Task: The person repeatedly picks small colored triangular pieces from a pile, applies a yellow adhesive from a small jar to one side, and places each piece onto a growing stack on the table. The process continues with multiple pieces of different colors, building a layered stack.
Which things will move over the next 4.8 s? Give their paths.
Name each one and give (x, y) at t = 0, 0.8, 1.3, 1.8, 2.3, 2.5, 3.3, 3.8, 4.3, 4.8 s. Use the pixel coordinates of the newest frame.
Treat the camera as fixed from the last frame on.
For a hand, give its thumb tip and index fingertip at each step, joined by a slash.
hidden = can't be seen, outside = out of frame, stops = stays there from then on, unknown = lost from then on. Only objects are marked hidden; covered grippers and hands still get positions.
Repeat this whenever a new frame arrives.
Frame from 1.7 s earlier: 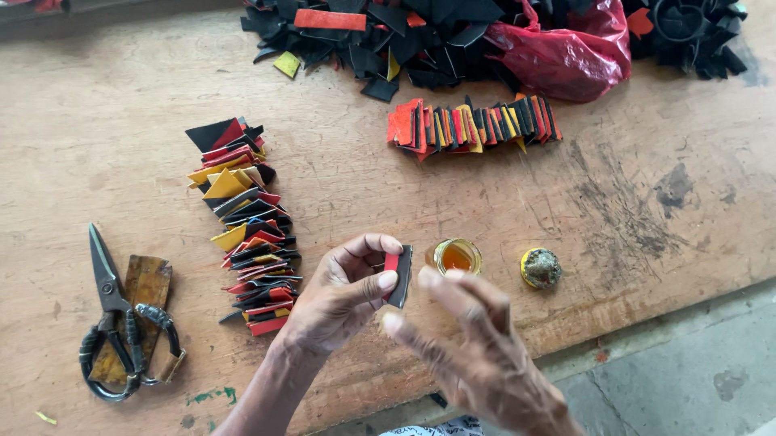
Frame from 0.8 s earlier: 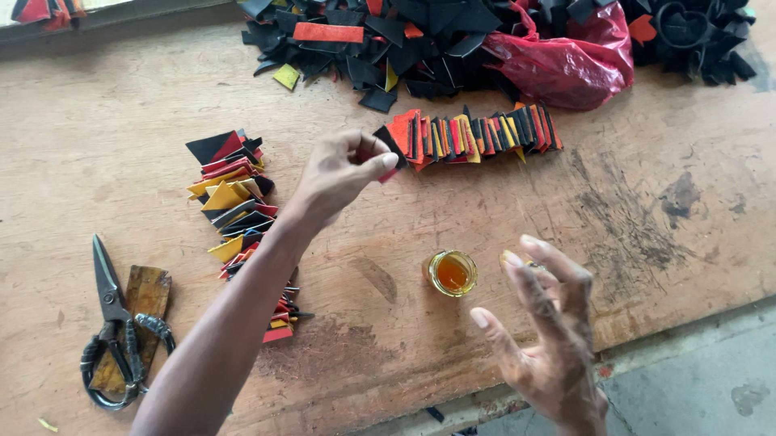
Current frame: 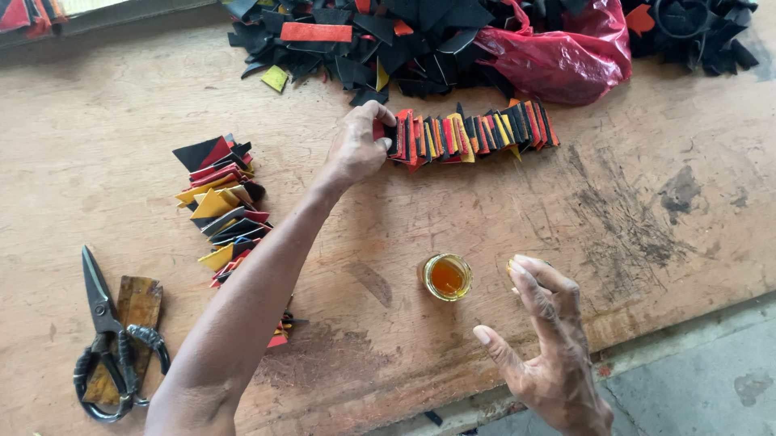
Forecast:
orange-red tapered piece: (278, 342) (278, 342) (314, 339) (348, 336) (377, 292) (374, 291) (396, 308) (395, 316) (394, 357) (376, 140)
yellow and black piece: hidden hidden (272, 351) (329, 335) (357, 283) (357, 278) (353, 287) stops
left hand: (387, 143)/(388, 125) (266, 333)/(263, 320) (262, 358)/(264, 337) (345, 345)/(337, 322) (366, 313)/(376, 281) (369, 301)/(371, 282) (384, 313)/(395, 282) (385, 314)/(397, 282) (393, 355)/(399, 325) (376, 147)/(374, 136)
right hand: (476, 335)/(513, 267) (371, 368)/(378, 300) (345, 370)/(344, 299) (415, 353)/(417, 289) (452, 324)/(452, 274) (450, 319)/(450, 277) (427, 376)/(427, 313) (412, 356)/(409, 304) (451, 308)/(452, 264) (481, 324)/(519, 271)

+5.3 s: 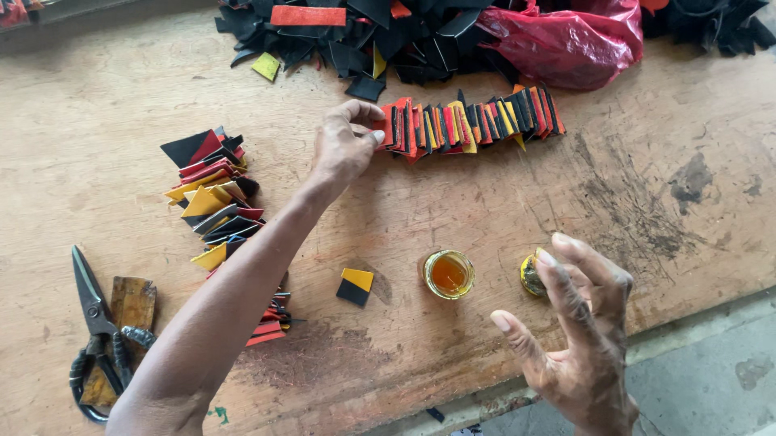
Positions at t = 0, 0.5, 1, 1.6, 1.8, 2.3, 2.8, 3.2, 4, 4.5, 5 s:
yellow and black piece: (354, 287) (354, 287) (354, 287) (354, 287) (354, 287) (343, 292) (350, 286) (355, 295) (345, 222) (364, 225) (384, 299)
left hand: (380, 136)/(381, 118) (359, 235)/(365, 224) (346, 303)/(338, 260) (350, 309)/(345, 267) (353, 301)/(348, 260) (355, 303)/(349, 257) (357, 289)/(359, 276) (365, 289)/(370, 269) (357, 227)/(338, 193) (376, 237)/(371, 198) (386, 289)/(400, 257)
right hand: (494, 321)/(536, 260) (452, 323)/(448, 275) (444, 310)/(440, 266) (443, 314)/(437, 267) (457, 323)/(454, 276) (469, 339)/(466, 293) (498, 346)/(511, 299) (487, 334)/(496, 286) (472, 329)/(481, 278) (466, 332)/(477, 276) (415, 369)/(435, 284)

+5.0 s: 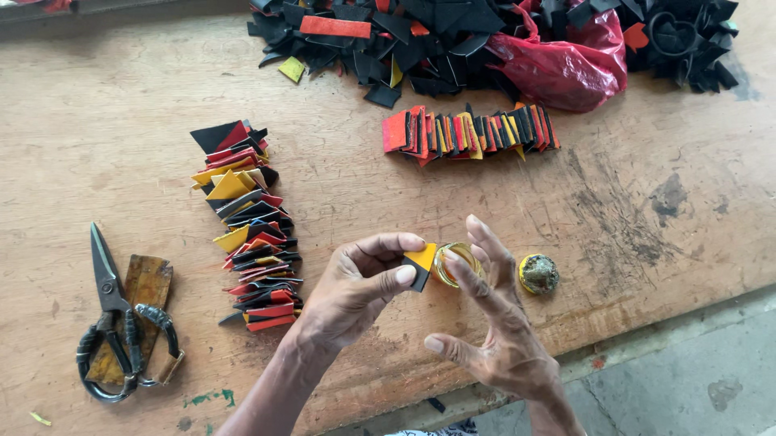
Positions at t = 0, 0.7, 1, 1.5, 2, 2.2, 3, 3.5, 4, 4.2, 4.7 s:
yellow and black piece: (418, 265) (422, 262) (431, 259) (425, 258) (378, 188) (380, 160) (385, 122) (386, 124) (391, 128) stops
left hand: (406, 273)/(417, 246) (412, 275)/(422, 244) (411, 271)/(411, 218) (412, 265)/(407, 216) (378, 199)/(362, 165) (374, 165)/(365, 143) (380, 125)/(370, 102) (376, 125)/(379, 120) (386, 130)/(380, 118) (387, 134)/(381, 124) (299, 283)/(308, 266)
right hand: (429, 348)/(455, 264) (424, 321)/(430, 286) (461, 276)/(501, 216) (427, 314)/(451, 250) (461, 331)/(472, 287) (471, 325)/(483, 278) (473, 325)/(488, 273) (473, 327)/(487, 274) (472, 327)/(485, 275) (467, 328)/(480, 275) (437, 341)/(446, 288)

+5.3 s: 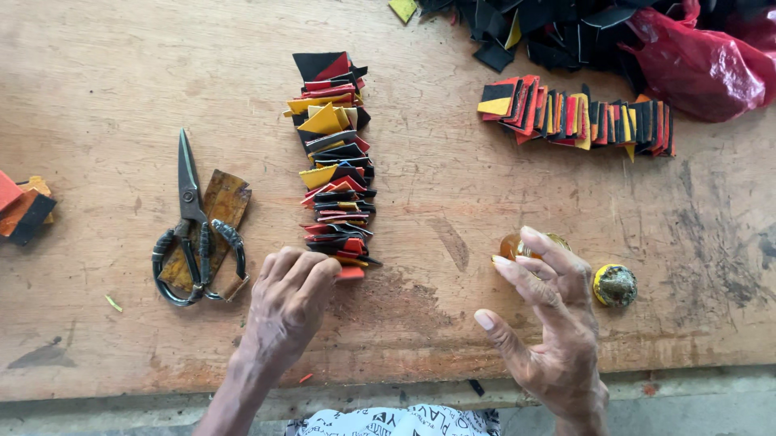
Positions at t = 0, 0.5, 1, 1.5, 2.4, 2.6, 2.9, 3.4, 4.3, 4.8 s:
narrow orange-red strip: (349, 274) (338, 280) (447, 270) (466, 253) (493, 270) (502, 282) (500, 281) (500, 269) (511, 85) (517, 94)
red and black diagonally split piece: hidden (337, 276) (424, 268) (445, 240) hidden hidden hidden hidden (460, 254) (460, 254)
left hand: (329, 276)/(334, 264) (325, 287)/(328, 273) (430, 283)/(429, 232) (444, 264)/(462, 235) (463, 271)/(469, 240) (468, 278)/(478, 248) (469, 278)/(479, 247) (464, 263)/(478, 228) (490, 91)/(495, 78) (492, 108)/(492, 94)
right hand: (477, 315)/(498, 264) (502, 316)/(530, 264) (538, 313)/(557, 260) (531, 296)/(540, 254) (571, 339)/(624, 293) (496, 344)/(538, 275) (480, 348)/(507, 289) (462, 377)/(464, 331) (562, 343)/(620, 284) (550, 340)/(601, 276)

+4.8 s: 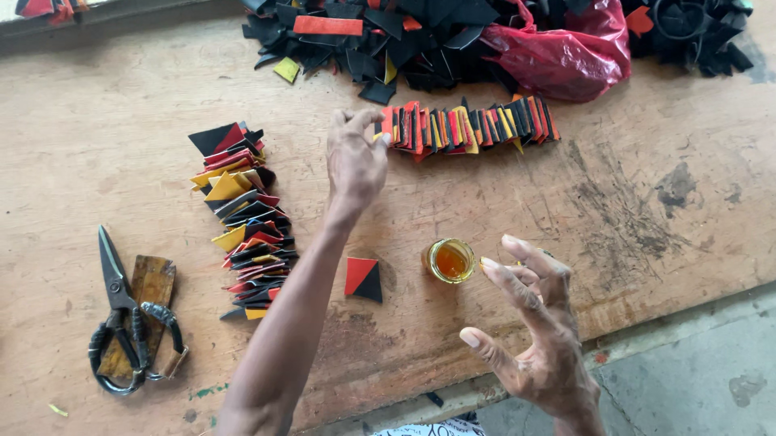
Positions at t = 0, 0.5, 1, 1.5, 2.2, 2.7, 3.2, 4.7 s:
red and black diagonally split piece: (363, 279) (365, 282) (373, 281) (385, 276) (375, 261) (380, 270) (396, 273) (371, 127)
left hand: (386, 139)/(382, 127) (372, 283)/(357, 264) (371, 281)/(379, 252) (379, 276)/(387, 247) (370, 263)/(375, 237) (373, 266)/(379, 243) (386, 276)/(394, 250) (371, 134)/(369, 110)
right hand: (464, 336)/(486, 268) (430, 341)/(439, 278) (414, 334)/(420, 276) (410, 316)/(409, 275) (438, 327)/(435, 288) (457, 305)/(458, 265) (413, 346)/(412, 274) (481, 309)/(521, 249)

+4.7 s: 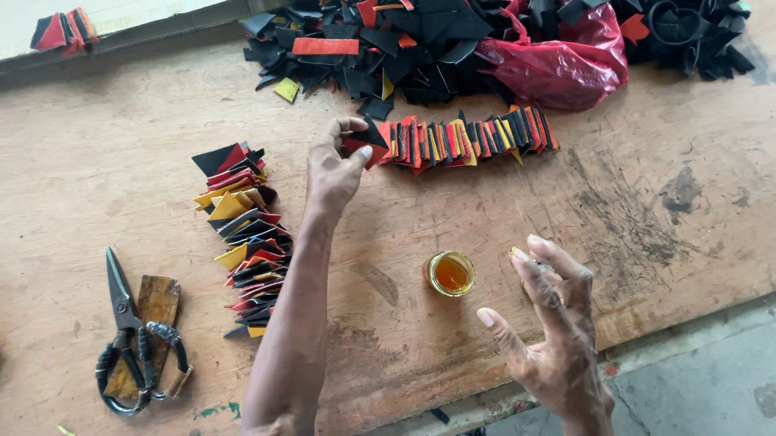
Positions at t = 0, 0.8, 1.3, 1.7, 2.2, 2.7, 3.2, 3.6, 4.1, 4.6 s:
red and black diagonally split piece: (367, 143) (378, 138) (389, 156) (380, 159) stops
yellow tapered piece: (257, 331) (257, 331) (257, 331) (257, 331) (257, 331) (257, 343) (282, 329) (357, 309) (376, 307) (379, 304)
left hand: (368, 149)/(366, 127) (374, 134)/(384, 100) (381, 143)/(393, 109) (376, 140)/(375, 105) (258, 337)/(270, 325) (262, 351)/(271, 334) (289, 348)/(290, 334) (363, 325)/(366, 298) (379, 307)/(386, 293) (381, 308)/(389, 289)
right hand: (480, 320)/(515, 258) (482, 317)/(511, 254) (476, 320)/(501, 256) (469, 323)/(494, 259) (436, 333)/(452, 270) (446, 332)/(450, 265) (451, 316)/(449, 272) (473, 332)/(474, 295) (410, 367)/(406, 290) (406, 367)/(396, 311)

